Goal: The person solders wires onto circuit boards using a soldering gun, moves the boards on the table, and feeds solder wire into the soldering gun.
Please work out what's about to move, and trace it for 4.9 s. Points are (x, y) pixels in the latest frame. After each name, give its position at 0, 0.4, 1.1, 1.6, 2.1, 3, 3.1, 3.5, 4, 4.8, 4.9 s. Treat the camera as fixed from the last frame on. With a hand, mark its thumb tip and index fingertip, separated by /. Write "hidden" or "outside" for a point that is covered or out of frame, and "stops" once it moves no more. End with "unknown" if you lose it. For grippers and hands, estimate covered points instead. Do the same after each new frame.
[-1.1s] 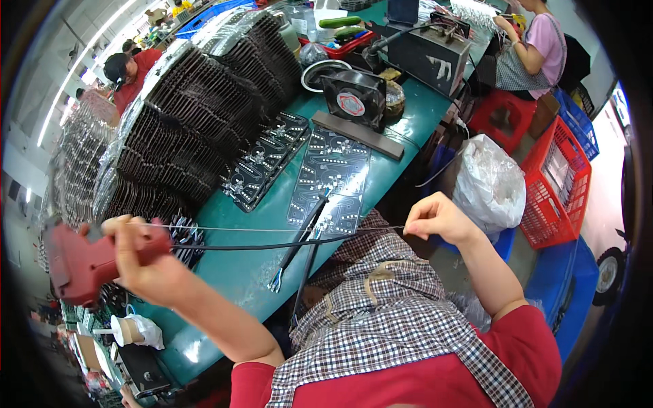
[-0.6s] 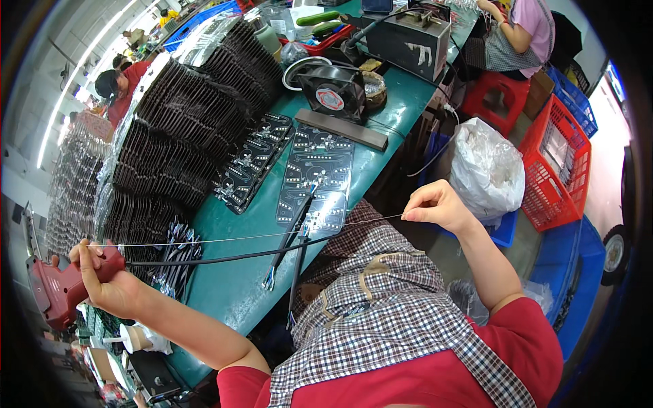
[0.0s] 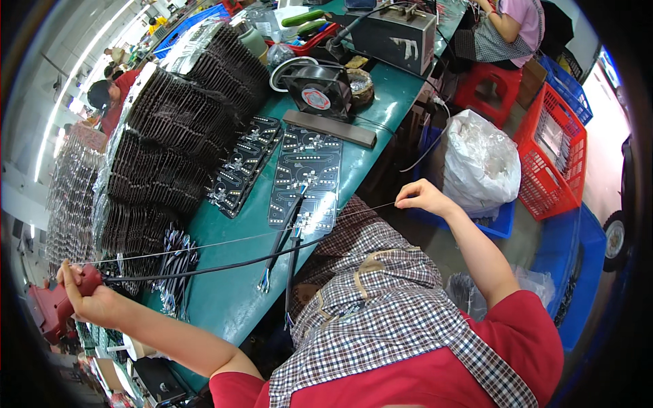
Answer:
red soldering gun: (56, 303) (49, 309) (50, 333) (53, 331) (52, 338) (61, 335) (57, 321) (55, 269) (82, 219) (108, 193) (107, 193)
thin silver solder wire: (243, 239) (233, 247) (156, 275) (160, 278) (142, 284) (205, 265) (212, 260) (137, 264) (301, 237) (306, 231) (308, 228)
left hand: (68, 264)/(65, 266) (59, 272)/(58, 273) (51, 296)/(48, 286) (53, 291)/(52, 288) (53, 293)/(45, 296) (68, 292)/(50, 300) (70, 285)/(50, 288) (91, 251)/(59, 238) (116, 225)/(90, 221) (149, 197)/(95, 211) (148, 197)/(95, 210)
right hand: (399, 206)/(397, 205) (400, 215)/(399, 210) (279, 248)/(280, 241) (289, 255)/(288, 248) (247, 268)/(244, 260) (420, 210)/(418, 212) (428, 209)/(421, 206) (252, 293)/(220, 256) (306, 253)/(301, 246) (319, 249)/(319, 246) (321, 246)/(320, 243)

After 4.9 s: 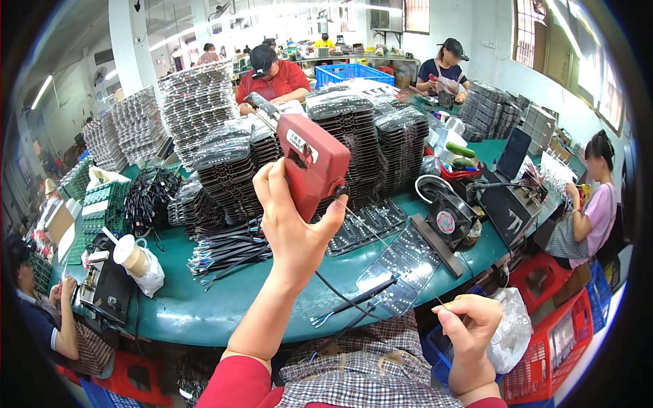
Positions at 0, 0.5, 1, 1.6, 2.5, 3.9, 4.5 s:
red soldering gun: (310, 160) (316, 161) (371, 186) (440, 239) (439, 248) (509, 275) (482, 314)
thin silver solder wire: (439, 300) (444, 298) (436, 295) (444, 325) (443, 324) hidden hidden
left hand: (341, 198)/(285, 157) (345, 201)/(290, 159) (384, 230)/(338, 177) (435, 281)/(411, 224) (431, 286)/(414, 236) (448, 333)/(473, 298) (385, 289)/(392, 277)
right hand: (440, 314)/(439, 312) (443, 313)/(442, 311) (434, 303)/(434, 303) (438, 285)/(471, 237) (446, 296)/(492, 234) (517, 291)/(495, 265) (471, 328)/(474, 307)

